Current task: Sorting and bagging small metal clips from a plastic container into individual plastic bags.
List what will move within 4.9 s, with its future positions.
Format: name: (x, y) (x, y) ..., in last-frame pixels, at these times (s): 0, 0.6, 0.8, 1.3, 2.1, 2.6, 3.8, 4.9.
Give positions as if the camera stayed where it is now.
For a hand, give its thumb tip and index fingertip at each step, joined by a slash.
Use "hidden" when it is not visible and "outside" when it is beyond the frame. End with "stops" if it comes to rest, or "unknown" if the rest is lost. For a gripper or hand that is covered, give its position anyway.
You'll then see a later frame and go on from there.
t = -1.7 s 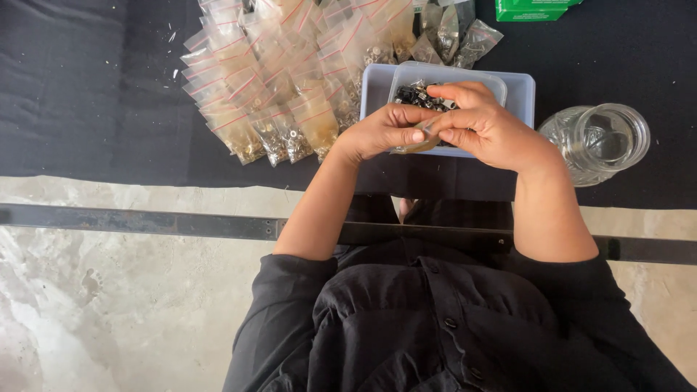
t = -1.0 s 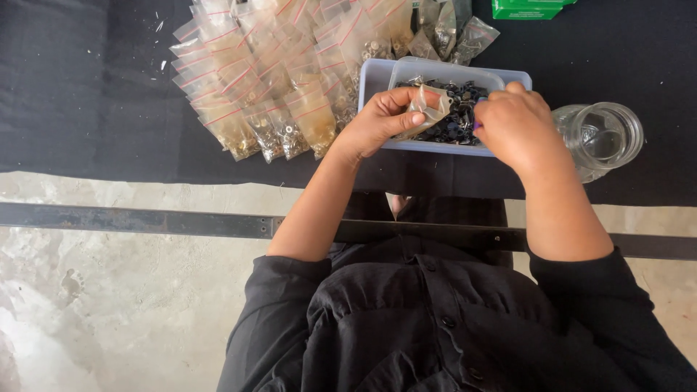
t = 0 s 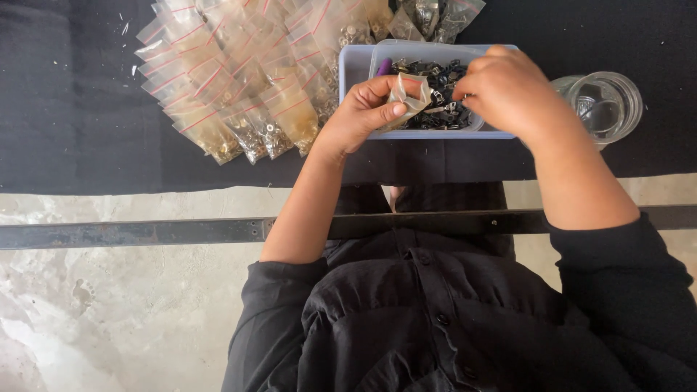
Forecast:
bunch of small silver metal clips: hidden (475, 78) (497, 58) (501, 52) (508, 43) hidden hidden (484, 72)
right hand: (467, 101)/(457, 99) (486, 72)/(486, 71) (504, 48)/(503, 40) (483, 89)/(480, 88) (497, 25)/(498, 34) (465, 91)/(475, 93) (463, 86)/(458, 89) (491, 56)/(482, 54)

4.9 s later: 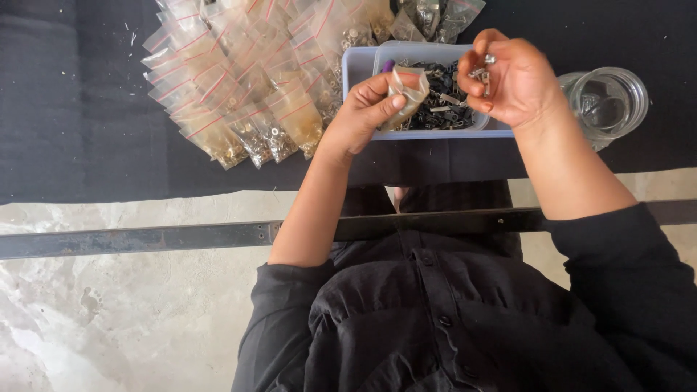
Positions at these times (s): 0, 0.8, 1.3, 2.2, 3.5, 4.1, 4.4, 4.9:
left hand: (405, 98)/(418, 83) (401, 110)/(413, 96) (397, 111)/(409, 94) (397, 109)/(410, 96) stops
right hand: (489, 56)/(481, 55) (473, 79)/(450, 86) (441, 73)/(437, 73) (492, 35)/(489, 61) (458, 109)/(449, 115) (473, 95)/(464, 100) (499, 107)/(489, 122) (482, 110)/(484, 117)

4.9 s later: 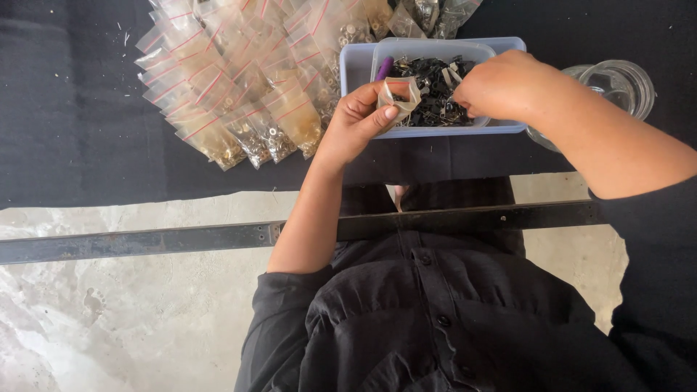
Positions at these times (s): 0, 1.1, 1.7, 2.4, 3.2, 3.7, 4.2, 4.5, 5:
bunch of small silver metal clips: hidden (471, 71) hidden hidden hidden (433, 107) (481, 78) stops
right hand: (483, 104)/(486, 110) (448, 84)/(444, 83) (468, 72)/(468, 87) (459, 103)/(452, 105) (436, 115)/(424, 111) (439, 107)/(430, 107) (462, 65)/(464, 81) (445, 121)/(431, 115) (455, 91)/(446, 93)

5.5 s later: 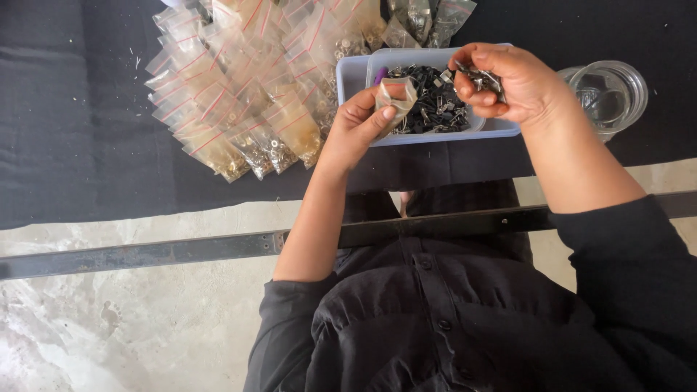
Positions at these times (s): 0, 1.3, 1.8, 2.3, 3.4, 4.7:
small clear zip bag: (395, 100) (432, 96) (433, 97) (432, 100) (428, 99) (428, 106)
bunch of small silver metal clips: (482, 81) (474, 63) (464, 57) (472, 56) (466, 71) (461, 75)
left hand: (393, 108)/(405, 94) (438, 113)/(440, 72) (441, 112)/(445, 76) (441, 117)/(441, 77) (437, 115)/(439, 76) (436, 121)/(442, 86)
right hand: (469, 60)/(456, 70) (479, 39)/(487, 22) (468, 30)/(475, 15) (478, 40)/(475, 27) (445, 90)/(442, 81) (442, 97)/(441, 100)

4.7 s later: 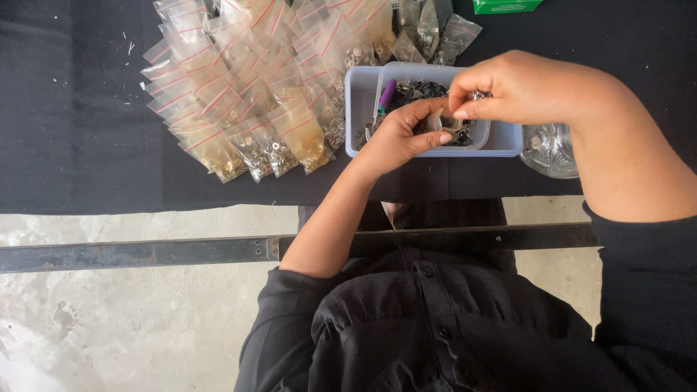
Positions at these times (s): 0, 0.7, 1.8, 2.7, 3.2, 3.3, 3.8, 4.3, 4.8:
bunch of small silver metal clips: (479, 96) (478, 100) (506, 90) (468, 102) (459, 111) (456, 112) (439, 114) (438, 116) (445, 119)
left hand: (450, 137)/(456, 104) (451, 135)/(458, 103) (448, 132)/(455, 100) (448, 130)/(455, 102) (448, 129)/(455, 107) (448, 129)/(456, 103) (446, 124)/(451, 95) (446, 125)/(448, 96) (450, 130)/(456, 98)
right hand: (459, 115)/(457, 118) (461, 118)/(452, 116) (479, 81)/(470, 77) (460, 121)/(445, 115) (455, 124)/(443, 117) (455, 124)/(445, 117) (473, 103)/(468, 103) (446, 130)/(458, 128) (472, 105)/(464, 110)

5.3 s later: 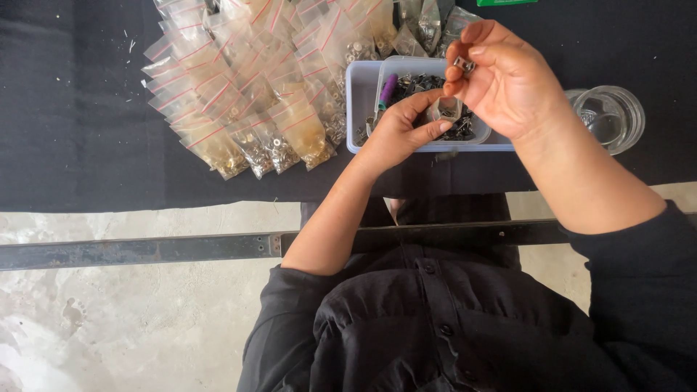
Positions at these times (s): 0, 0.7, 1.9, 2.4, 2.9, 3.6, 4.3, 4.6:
small clear zip bag: (444, 111) (444, 112) (443, 131) hidden hidden (452, 127) (451, 111) (450, 104)
bunch of small silver metal clips: (445, 112) (445, 116) hidden hidden hidden (451, 128) (451, 114) (449, 112)
left hand: (448, 125)/(452, 92) (447, 126)/(453, 98) (443, 122)/(451, 106) unknown
right hand: (469, 58)/(466, 40) (476, 85)/(458, 92) (486, 251)/(489, 242) (488, 263)/(487, 256) (511, 274)/(499, 267) (508, 261)/(494, 254) (474, 107)/(475, 111) (477, 99)/(474, 102)

